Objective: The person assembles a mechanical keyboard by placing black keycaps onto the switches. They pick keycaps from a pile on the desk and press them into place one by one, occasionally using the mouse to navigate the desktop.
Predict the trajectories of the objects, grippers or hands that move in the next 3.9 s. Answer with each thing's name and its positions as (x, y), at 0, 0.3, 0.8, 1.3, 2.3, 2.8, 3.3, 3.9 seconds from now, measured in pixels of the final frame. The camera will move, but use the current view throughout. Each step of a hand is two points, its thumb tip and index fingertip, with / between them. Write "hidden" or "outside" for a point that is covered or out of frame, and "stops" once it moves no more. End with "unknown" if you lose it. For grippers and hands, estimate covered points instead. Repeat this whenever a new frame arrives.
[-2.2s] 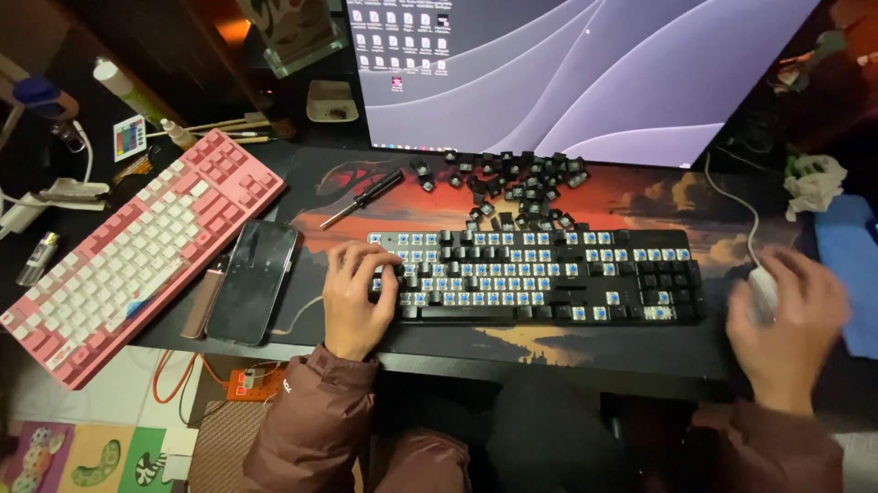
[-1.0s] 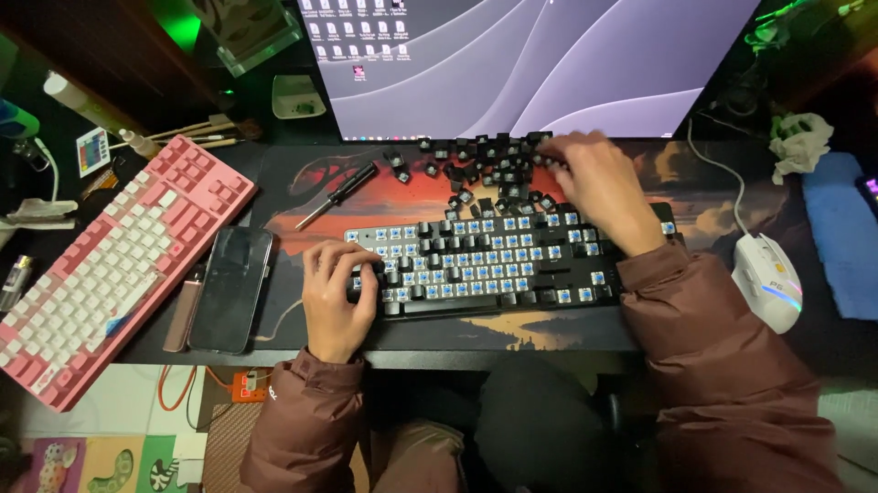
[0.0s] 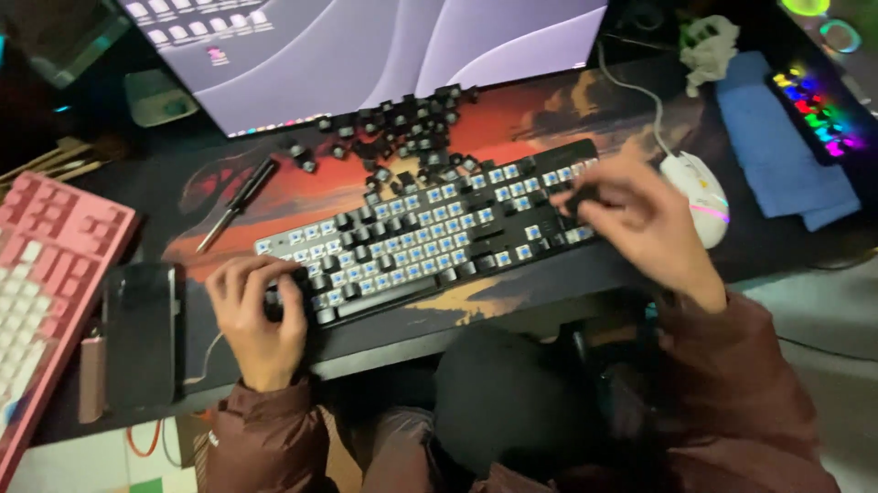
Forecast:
wide black keycap: (576, 200) (592, 233) (587, 236) (553, 247) stops
right hand: (580, 205)/(577, 171) (586, 241)/(583, 230) (591, 239)/(586, 237) (512, 186)/(516, 177) (497, 181)/(481, 158) (517, 180)/(523, 159) (519, 206)/(515, 190) (517, 212)/(522, 196)

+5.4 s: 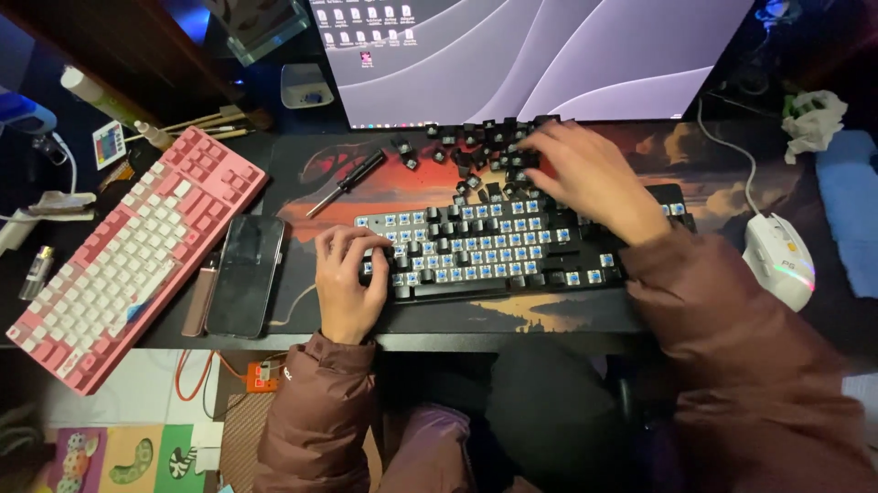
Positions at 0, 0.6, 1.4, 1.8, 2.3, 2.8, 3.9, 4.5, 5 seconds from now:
black keycap: (521, 153) (493, 133) (514, 172) (459, 238) (458, 234) (460, 237) (451, 248) stops
black keycap: hidden hidden hidden hidden hidden hidden (470, 165) (488, 174) (451, 277)
right hand: (527, 174)/(527, 151) (504, 153)/(493, 123) (519, 186)/(516, 164) (474, 246)/(457, 230) (456, 259)/(458, 248) (464, 258)/(469, 255) (475, 173)/(469, 160) (496, 176)/(489, 163) (460, 275)/(453, 271)

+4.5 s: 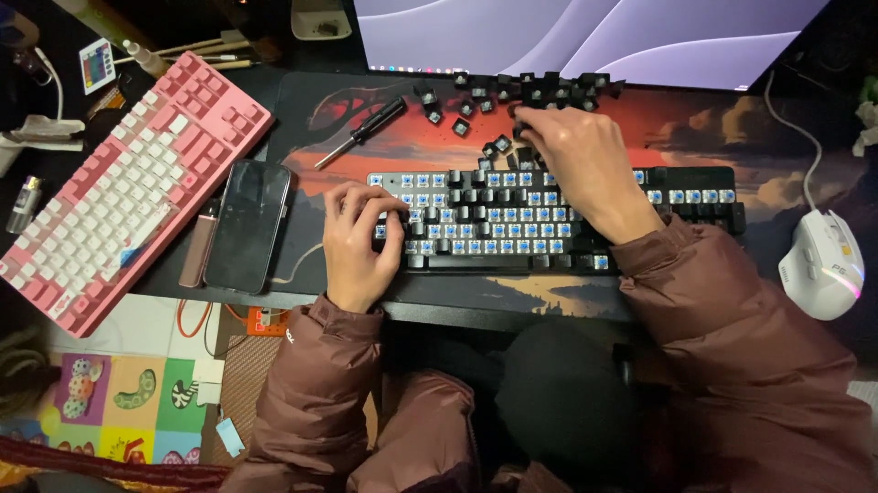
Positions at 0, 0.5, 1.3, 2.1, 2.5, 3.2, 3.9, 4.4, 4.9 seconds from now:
white wired mouse: (823, 263) (823, 263) (823, 263) (823, 263) (823, 263) (823, 263) (823, 263) (823, 263) (808, 246)
black keycap: (521, 129) (473, 243) stops
black keycap: hidden hidden hidden hidden (499, 135) (503, 149) (451, 240) (460, 227) (460, 227)
left hand: (394, 210)/(408, 210) (394, 210)/(408, 211) (391, 212)/(406, 212) (467, 256)/(474, 246) (474, 259)/(482, 239) (418, 232)/(438, 226) (388, 218)/(408, 223) (415, 232)/(429, 235) (428, 258)/(448, 241)
right hand: (530, 132)/(523, 116) (482, 242)/(474, 236) (472, 251)/(475, 236) (482, 224)/(481, 220) (502, 146)/(497, 129) (516, 158)/(494, 135) (454, 251)/(460, 247) (498, 281)/(474, 235) (789, 252)/(814, 212)

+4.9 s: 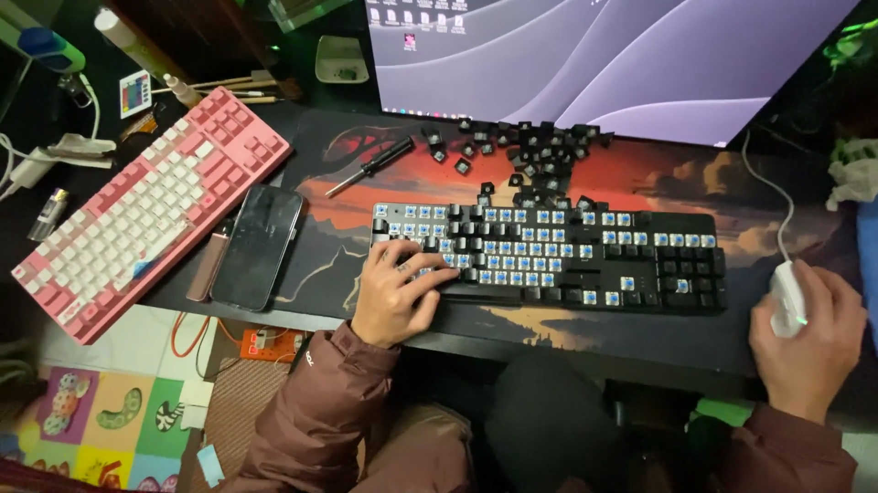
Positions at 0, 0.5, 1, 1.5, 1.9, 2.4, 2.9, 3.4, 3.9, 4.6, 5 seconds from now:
white wired mouse: (792, 299) (790, 311) (793, 300) (800, 285) (802, 285) (808, 287) (804, 288) (807, 284) (811, 283) stops
right hand: (775, 304)/(796, 267) (776, 317)/(789, 284) (778, 313)/(804, 267) (779, 290)/(812, 255) (782, 289)/(818, 255) (788, 293)/(826, 263) (783, 294)/(822, 264) (785, 291)/(824, 264) (788, 288)/(827, 261) stops

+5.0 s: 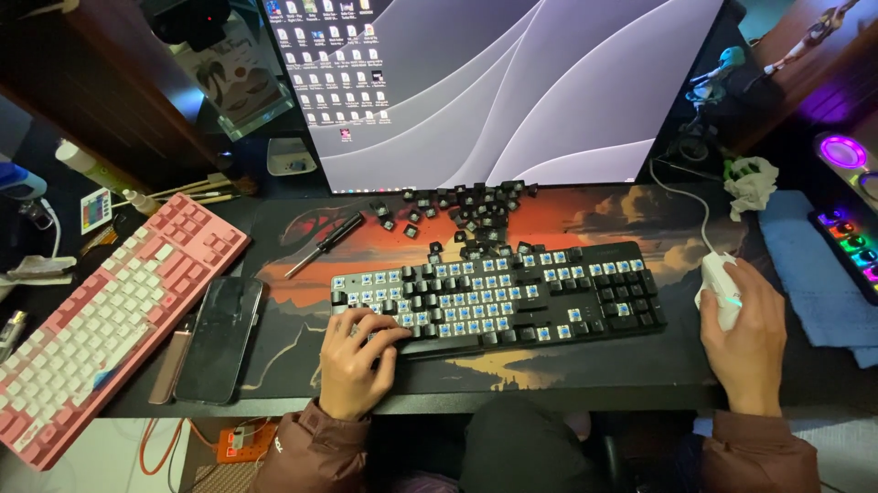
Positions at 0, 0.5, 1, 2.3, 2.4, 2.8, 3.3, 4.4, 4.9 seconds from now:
white wired mouse: (720, 289) (719, 290) (717, 290) (713, 292) (712, 291) (715, 296) (720, 297) (719, 307) (719, 307)
right hand: (708, 297)/(730, 267) (705, 297)/(727, 267) (705, 297)/(726, 266) (702, 303)/(719, 267) (702, 304)/(720, 268) (705, 306)/(722, 270) (712, 309)/(727, 272) (464, 233)/(479, 227) (477, 233)/(481, 229)

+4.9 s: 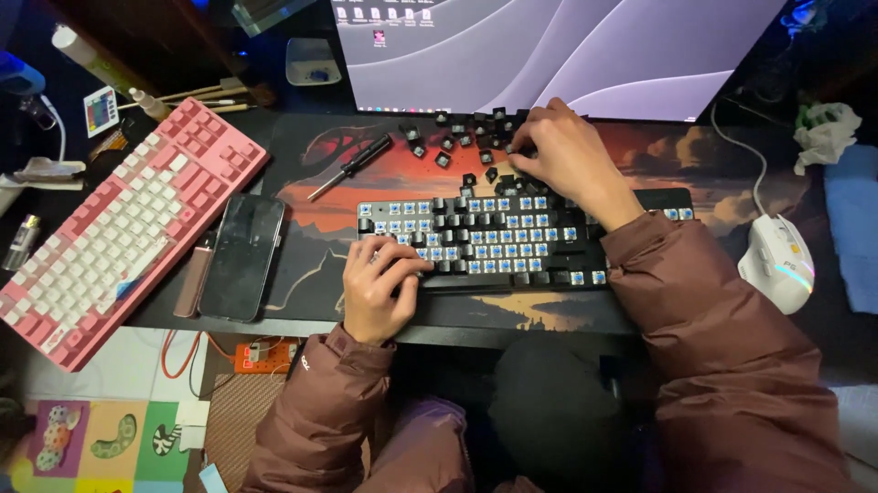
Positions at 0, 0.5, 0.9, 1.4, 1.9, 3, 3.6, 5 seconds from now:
black keycap: (514, 152) (509, 143) (497, 168) (477, 181) (482, 185) (500, 176) (516, 224) (489, 207)
left hand: (410, 261)/(432, 268) (410, 262)/(434, 268) (408, 259)/(429, 267) (356, 242)/(385, 249) (259, 266)/(294, 262) (250, 370)/(270, 334) (430, 285)/(446, 245) (454, 232)/(459, 226)
right hand: (517, 158)/(521, 154) (508, 142)/(509, 139) (502, 180)/(499, 161) (484, 191)/(486, 186) (488, 190)/(484, 193) (516, 195)/(493, 170) (523, 238)/(509, 220) (492, 220)/(503, 223)

